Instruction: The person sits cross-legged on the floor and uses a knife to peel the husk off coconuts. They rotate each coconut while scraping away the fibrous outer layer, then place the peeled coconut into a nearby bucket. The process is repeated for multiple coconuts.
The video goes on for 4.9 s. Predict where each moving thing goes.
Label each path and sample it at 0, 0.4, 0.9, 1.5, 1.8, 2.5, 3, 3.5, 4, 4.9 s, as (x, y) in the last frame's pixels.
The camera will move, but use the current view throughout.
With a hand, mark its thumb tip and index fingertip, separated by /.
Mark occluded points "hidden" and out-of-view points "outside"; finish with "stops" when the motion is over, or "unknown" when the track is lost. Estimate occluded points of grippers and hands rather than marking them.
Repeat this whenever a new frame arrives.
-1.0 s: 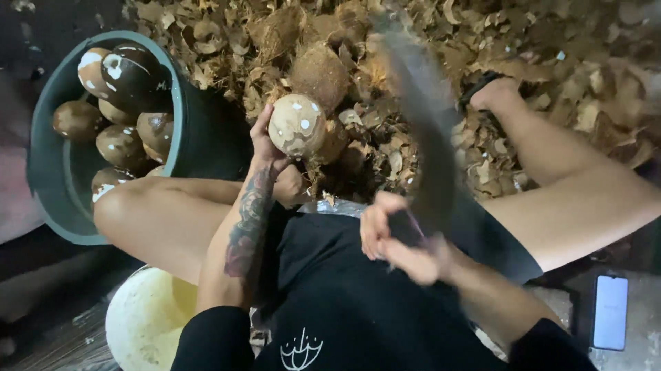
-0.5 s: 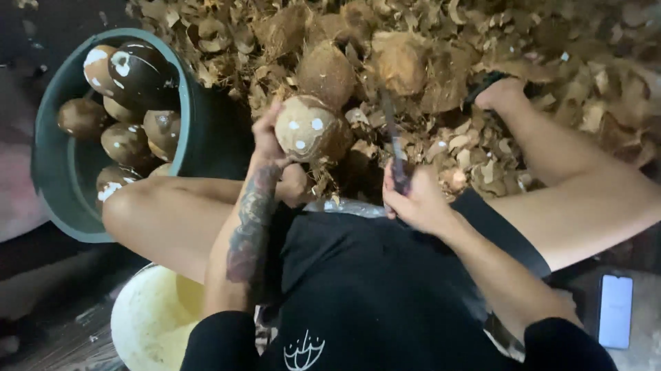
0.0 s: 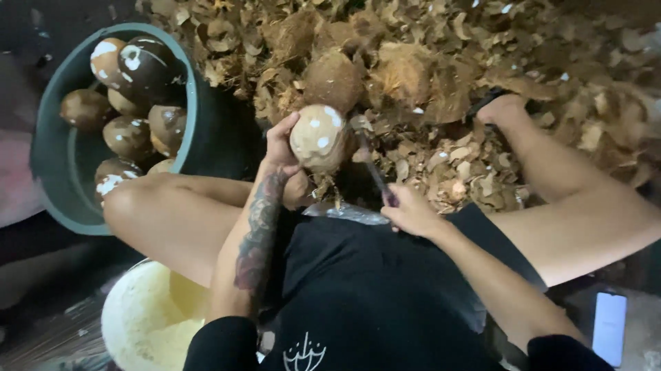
pale peeled coconut: (320, 138) (318, 128) (315, 122) (313, 128) (312, 129) (314, 132) (309, 128) (317, 139) (308, 122) (299, 107)
large dark-bladed knife: (375, 170) (530, 286) (527, 129) (501, 150) (367, 181) (370, 157) (397, 143) (441, 120) (513, 220) (383, 124)
left hand: (294, 110)/(319, 112) (303, 102)/(311, 107) (295, 97)/(310, 103) (291, 102)/(316, 106) (288, 102)/(314, 103) (279, 110)/(312, 102) (285, 113)/(303, 110) (297, 116)/(320, 113) (285, 106)/(306, 102) (243, 99)/(295, 77)
right hand: (380, 212)/(388, 213) (393, 220)/(406, 225) (395, 195)/(411, 199) (388, 204)/(399, 211) (369, 209)/(372, 215) (370, 204)/(374, 207) (369, 199)/(370, 199) (389, 184)/(395, 182) (380, 214)/(383, 218) (380, 174)/(383, 170)

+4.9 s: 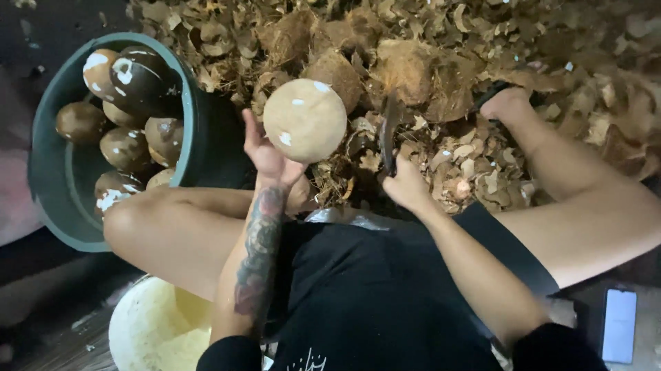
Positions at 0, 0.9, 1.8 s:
pale peeled coconut: (305, 121) (321, 129) (197, 54)
large dark-bladed knife: (389, 132) (397, 133) (358, 196)
left hand: (248, 116)/(300, 90) (288, 108)/(312, 109) (60, 164)/(59, 139)
right hand: (387, 182)/(390, 177) (401, 170)/(412, 153) (179, 48)/(190, 2)

